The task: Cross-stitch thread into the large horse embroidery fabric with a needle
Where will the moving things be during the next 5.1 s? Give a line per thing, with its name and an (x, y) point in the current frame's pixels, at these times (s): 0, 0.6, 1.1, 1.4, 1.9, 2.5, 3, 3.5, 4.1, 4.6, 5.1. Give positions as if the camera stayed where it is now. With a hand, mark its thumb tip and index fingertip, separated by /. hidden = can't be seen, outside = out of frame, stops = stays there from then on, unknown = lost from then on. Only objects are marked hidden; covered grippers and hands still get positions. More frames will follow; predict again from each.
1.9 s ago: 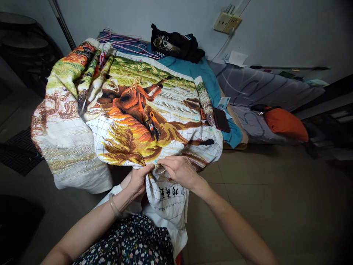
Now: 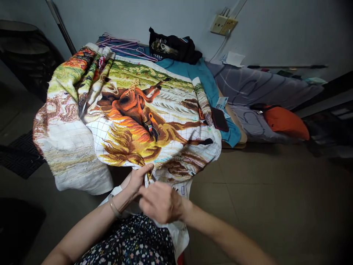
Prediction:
threaded needle: (141, 189) (143, 195) (157, 165) (156, 164) (156, 162) (155, 162) (152, 164) (142, 185) (161, 166) (158, 165) (157, 166)
right hand: (142, 202)/(145, 202) (138, 212)/(138, 212) (162, 164)/(156, 165) (162, 165)/(158, 165) (159, 159)/(161, 162) (158, 157)/(157, 162) (157, 167)/(152, 163) (144, 198)/(145, 197) (164, 171)/(160, 170) (162, 167)/(156, 166) (161, 167)/(157, 168)

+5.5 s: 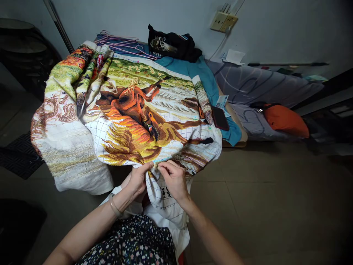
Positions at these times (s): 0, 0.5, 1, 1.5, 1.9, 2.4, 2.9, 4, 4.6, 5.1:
right hand: (162, 166)/(157, 168) (162, 164)/(156, 167) (161, 164)/(156, 166) (160, 163)/(155, 165) (161, 164)/(155, 166) (160, 164)/(154, 166) (160, 163)/(154, 165) (160, 163)/(154, 165) (156, 163)/(151, 161) (159, 161)/(154, 163)

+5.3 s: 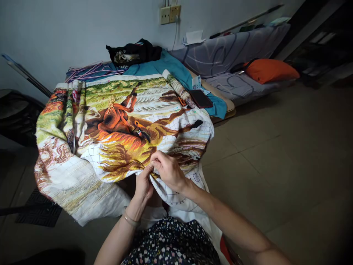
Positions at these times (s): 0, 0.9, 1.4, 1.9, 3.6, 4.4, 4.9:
threaded needle: (152, 162) (156, 166) (157, 166) (156, 165) (148, 182) (156, 165) (157, 164)
right hand: (155, 158)/(154, 162) (161, 166)/(154, 167) (161, 167)/(154, 169) (161, 164)/(155, 166) (148, 192)/(146, 195) (160, 165)/(155, 167) (160, 161)/(157, 164)

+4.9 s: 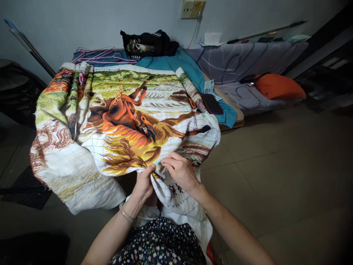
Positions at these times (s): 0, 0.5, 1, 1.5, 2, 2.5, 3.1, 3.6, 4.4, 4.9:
threaded needle: (161, 164) (159, 164) (159, 164) (158, 163) (158, 163) (153, 166) (172, 155) (159, 166) (159, 165) (152, 166)
left hand: (156, 163)/(154, 157) (156, 163)/(153, 157) (156, 163)/(153, 157) (156, 163)/(153, 156) (156, 163)/(153, 156) (156, 166)/(153, 160) (155, 163)/(153, 157) (155, 164)/(153, 158) (156, 163)/(153, 159) (155, 169)/(153, 166)
right hand: (164, 161)/(160, 164) (163, 162)/(160, 167) (164, 162)/(158, 166) (163, 161)/(158, 164) (163, 161)/(157, 164) (159, 165)/(155, 167) (183, 151)/(182, 154) (164, 166)/(157, 167) (164, 163)/(159, 166) (156, 167)/(152, 168)

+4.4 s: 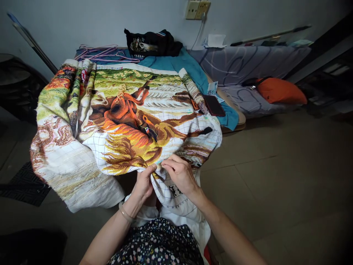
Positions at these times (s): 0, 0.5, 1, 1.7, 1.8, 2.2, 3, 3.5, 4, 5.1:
threaded needle: (161, 165) (153, 166) (147, 191) (160, 167) (160, 166) (160, 164) (154, 165) (179, 153) (159, 166) (159, 164)
right hand: (165, 163)/(160, 166) (157, 167)/(153, 168) (149, 193)/(146, 197) (165, 167)/(158, 169) (165, 167)/(158, 169) (166, 163)/(160, 165) (159, 165)/(155, 166) (192, 151)/(191, 154) (165, 167)/(157, 166) (163, 163)/(159, 167)

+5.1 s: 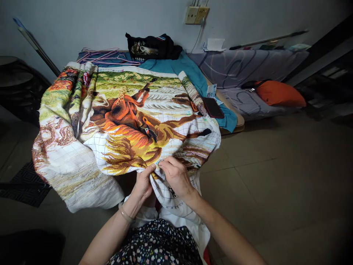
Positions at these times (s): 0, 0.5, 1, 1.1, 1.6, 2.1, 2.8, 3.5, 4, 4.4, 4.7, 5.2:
threaded needle: (158, 165) (145, 173) (152, 176) (159, 168) stops
right hand: (163, 164)/(158, 168) (149, 180)/(146, 182) (155, 182)/(151, 184) (162, 172)/(157, 171) (162, 169)/(156, 169) (161, 169)/(157, 171) stops

